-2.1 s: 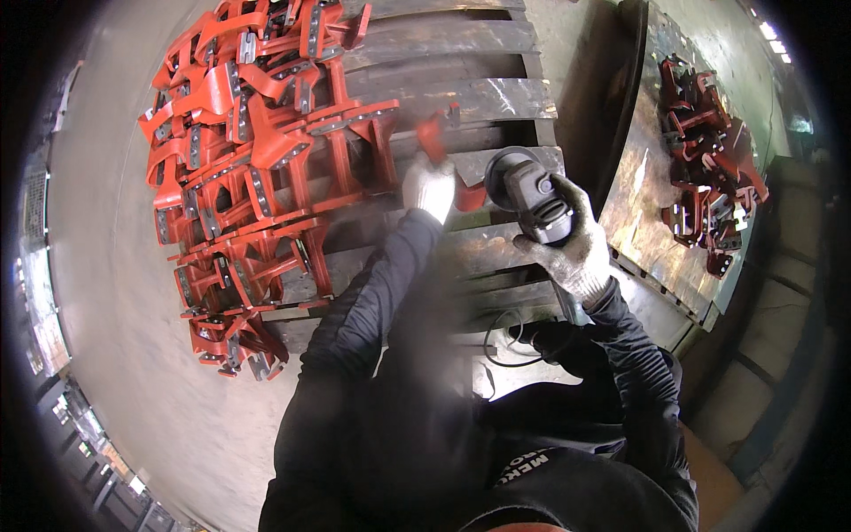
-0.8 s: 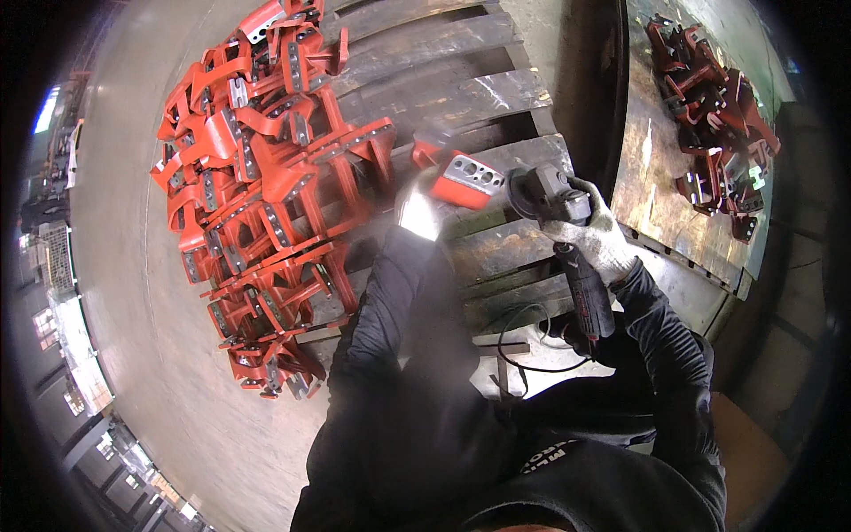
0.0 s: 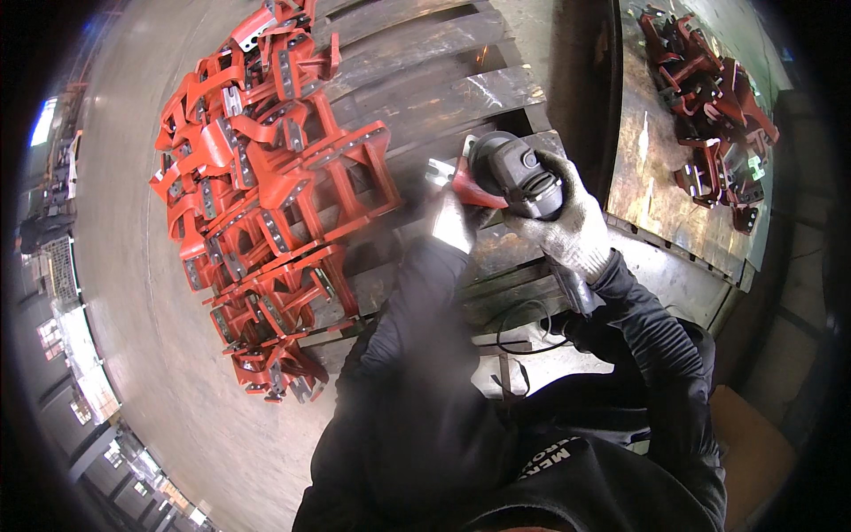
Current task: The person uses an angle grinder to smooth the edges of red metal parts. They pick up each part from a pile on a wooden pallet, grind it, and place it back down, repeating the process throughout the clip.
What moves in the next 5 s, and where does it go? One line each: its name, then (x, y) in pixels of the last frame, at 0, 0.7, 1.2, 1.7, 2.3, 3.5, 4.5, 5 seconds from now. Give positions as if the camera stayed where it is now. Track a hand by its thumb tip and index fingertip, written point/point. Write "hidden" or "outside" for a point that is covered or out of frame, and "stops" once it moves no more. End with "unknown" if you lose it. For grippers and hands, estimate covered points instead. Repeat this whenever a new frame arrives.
angle grinder: (529, 189) (567, 197) (559, 191) (584, 185) (532, 160) (512, 199) (511, 186) (528, 187)
red metal bracket: (463, 180) (450, 170) (455, 180) (461, 146) (473, 153) (480, 149) (484, 145) (489, 147)
left hand: (493, 182)/(487, 162) (427, 165)/(444, 161) (432, 169)/(453, 164) (466, 157)/(435, 139) (467, 171)/(447, 137) (467, 168)/(449, 141) (469, 166)/(454, 138) (473, 165)/(458, 139)
right hand: (519, 218)/(542, 156) (547, 224)/(575, 166) (543, 226)/(568, 160) (566, 200)/(594, 162) (502, 154)/(502, 123) (509, 225)/(524, 181) (487, 177)/(506, 138) (516, 214)/(532, 169)

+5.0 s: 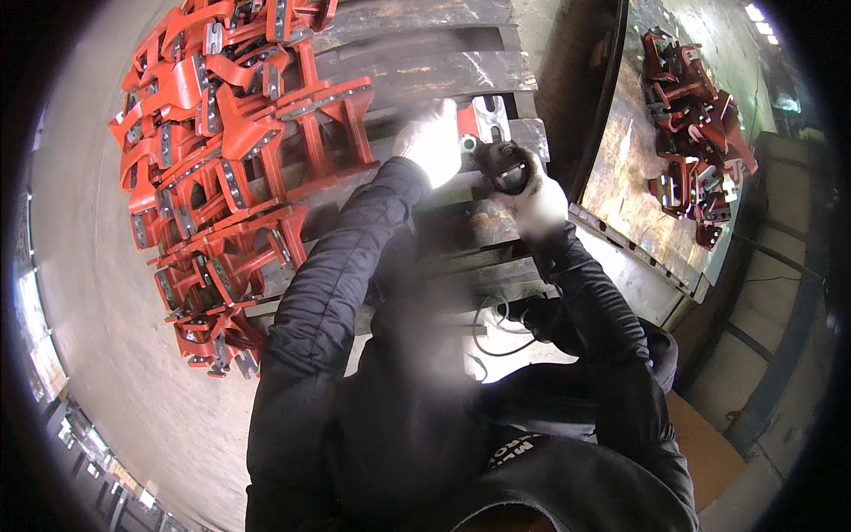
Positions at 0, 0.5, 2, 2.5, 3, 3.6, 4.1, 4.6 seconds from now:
angle grinder: (509, 169) (497, 164) (618, 181) (692, 275) (697, 284) (688, 280) (667, 250) (646, 231)
red metal bracket: (476, 122) (474, 124) (456, 133) (456, 122) (792, 147) hidden hidden hidden
red metal bracket: (242, 133) (242, 133) (242, 133) (242, 133) (242, 133) (242, 133) (242, 133) (238, 116)
left hand: (457, 138)/(446, 110) (453, 142)/(443, 112) (442, 141)/(432, 118) (453, 130)/(439, 101) (791, 156)/(795, 106) (274, 175)/(250, 128) (270, 256)/(249, 244) (243, 108)/(224, 117)
right hand: (493, 194)/(515, 152) (485, 182)/(506, 137) (600, 179)/(623, 144) (731, 263)/(719, 254) (739, 282)/(722, 270) (734, 261)/(727, 242) (714, 225)/(703, 208) (676, 187)/(659, 189)

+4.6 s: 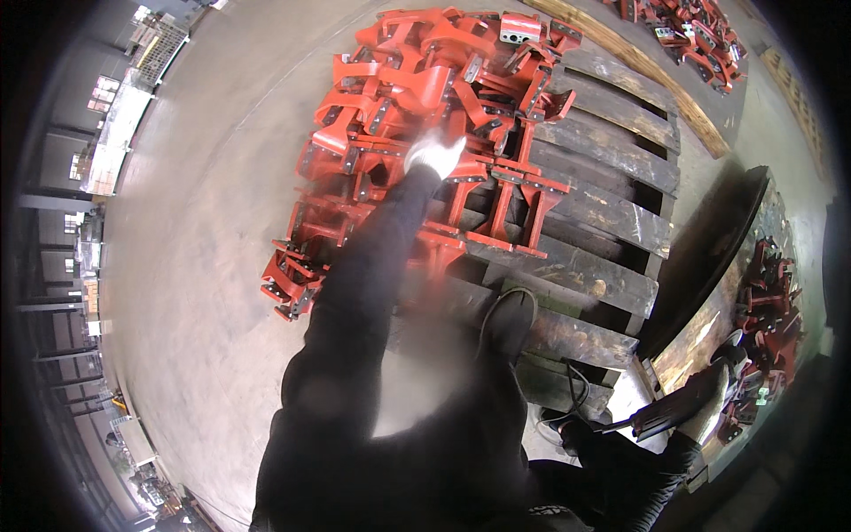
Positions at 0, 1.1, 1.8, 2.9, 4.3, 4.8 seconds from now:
angle grinder: (689, 396) (677, 426) (679, 424) (662, 317) (660, 328) (663, 306)
red metal bracket: (455, 144) (447, 153) (473, 189) (601, 270) (621, 270) (617, 268)
left hand: (462, 141)/(438, 134) (439, 128)/(416, 139) (454, 206)/(437, 184) (595, 277)/(596, 247) (601, 276)/(604, 249) (603, 278)/(604, 243)
right hand: (725, 371)/(712, 368) (713, 404)/(707, 400) (710, 403)/(711, 396) (662, 290)/(669, 286) (643, 326)/(673, 304) (646, 306)/(675, 281)

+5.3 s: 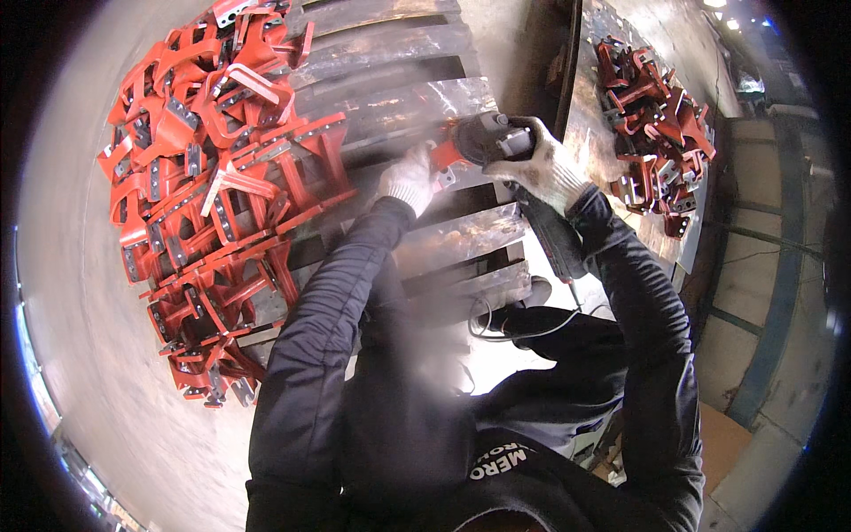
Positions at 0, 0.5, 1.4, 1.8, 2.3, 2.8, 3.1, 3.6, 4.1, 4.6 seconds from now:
angle grinder: (516, 160) (536, 182) (540, 198) (534, 196) (526, 187) (516, 186) (500, 176) (503, 181) (526, 192) (494, 193)
red metal bracket: (445, 154) (447, 157) (446, 203) (464, 225) (465, 207) (485, 210) (489, 214) (477, 200) (444, 179) (403, 165)
left hand: (439, 172)/(418, 137) (438, 176)/(418, 145) (424, 199)/(429, 196) (444, 211)/(453, 208) (429, 198)/(448, 193) (452, 205)/(475, 202) (454, 208)/(473, 206) (450, 212)/(466, 201) (419, 174)/(431, 173) (394, 158)/(394, 166)
right hand: (490, 172)/(511, 125) (525, 163)/(513, 151) (524, 205)/(551, 167) (517, 203)/(541, 165) (511, 210)/(544, 163) (507, 219)/(526, 175) (501, 221)/(519, 173) (503, 217)/(517, 176) (516, 221)/(541, 177) (487, 232)/(507, 177)

